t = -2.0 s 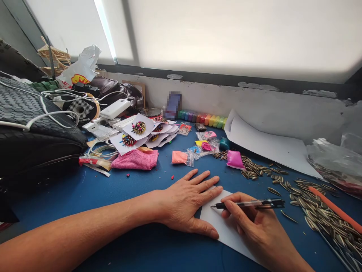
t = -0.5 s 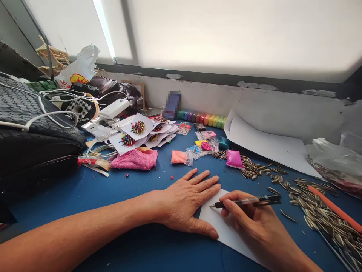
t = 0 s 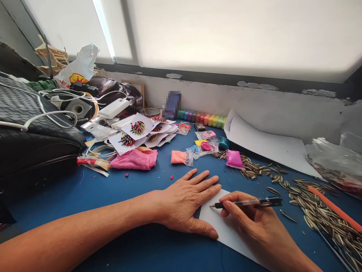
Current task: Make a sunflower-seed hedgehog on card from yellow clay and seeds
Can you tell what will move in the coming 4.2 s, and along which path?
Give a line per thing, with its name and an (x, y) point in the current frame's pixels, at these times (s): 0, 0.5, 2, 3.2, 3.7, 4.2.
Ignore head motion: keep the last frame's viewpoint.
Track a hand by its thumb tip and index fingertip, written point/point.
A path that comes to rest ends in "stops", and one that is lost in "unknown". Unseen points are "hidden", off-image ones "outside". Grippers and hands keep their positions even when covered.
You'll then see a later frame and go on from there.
black gel pen: (247, 203) (248, 204) (248, 203) (253, 204) stops
right hand: (221, 198)/(220, 209) (222, 199)/(220, 209) (223, 198)/(222, 210) (227, 201)/(226, 211) (227, 199)/(224, 210) (229, 199)/(227, 210)

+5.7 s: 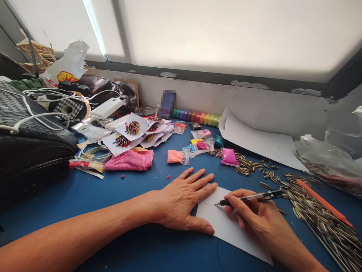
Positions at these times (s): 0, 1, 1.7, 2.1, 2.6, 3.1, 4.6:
black gel pen: (249, 198) (253, 200) (253, 199) (254, 198) (254, 198) (255, 198) (286, 215)
right hand: (226, 193)/(224, 203) (228, 194)/(226, 206) (230, 191)/(227, 203) (231, 191)/(227, 200) (231, 189)/(228, 201) (230, 191)/(228, 202) (256, 203)/(253, 216)

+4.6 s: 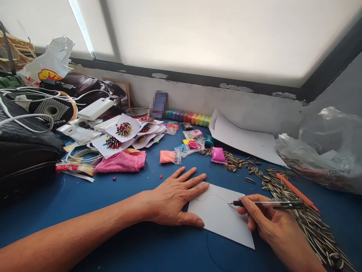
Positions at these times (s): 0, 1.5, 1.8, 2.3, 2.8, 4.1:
black gel pen: (265, 204) (234, 207) (229, 204) (228, 203) (228, 204) (243, 208)
right hand: (240, 196)/(238, 207) (211, 200)/(208, 203) (207, 198)/(206, 201) (205, 197)/(204, 201) (206, 197)/(204, 201) (217, 203)/(218, 219)

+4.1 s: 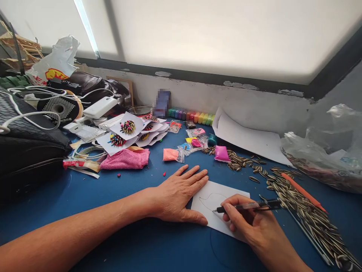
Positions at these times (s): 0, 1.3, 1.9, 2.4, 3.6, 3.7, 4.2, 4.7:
black gel pen: (247, 207) (273, 209) (274, 208) (268, 211) (243, 216) (244, 216) (247, 217) (249, 221)
right hand: (221, 202)/(221, 217) (249, 204)/(252, 224) (248, 201)/(249, 221) (240, 200)/(237, 210) (219, 206)/(215, 201) (219, 205)/(216, 201) (221, 205)/(220, 204) (223, 209)/(220, 210)

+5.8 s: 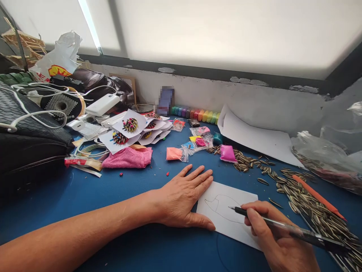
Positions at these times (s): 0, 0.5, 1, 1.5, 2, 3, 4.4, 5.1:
black gel pen: (283, 227) (283, 214) (279, 220) (278, 229) (274, 230) (275, 228) (276, 227) (303, 245)
right hand: (247, 209)/(243, 213) (242, 205)/(236, 203) (247, 210)/(244, 222) (240, 217)/(242, 231) (238, 218)/(241, 232) (238, 215)/(241, 232) (240, 214)/(243, 230) (259, 226)/(256, 237)

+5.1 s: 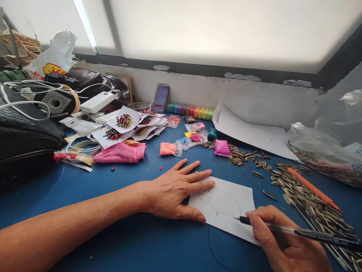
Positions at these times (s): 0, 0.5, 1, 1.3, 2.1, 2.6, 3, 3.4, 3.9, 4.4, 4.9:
black gel pen: (294, 231) (290, 230) (288, 230) (288, 232) (289, 230) (289, 230) (288, 229) (288, 227) (293, 230) (297, 227) (302, 223)

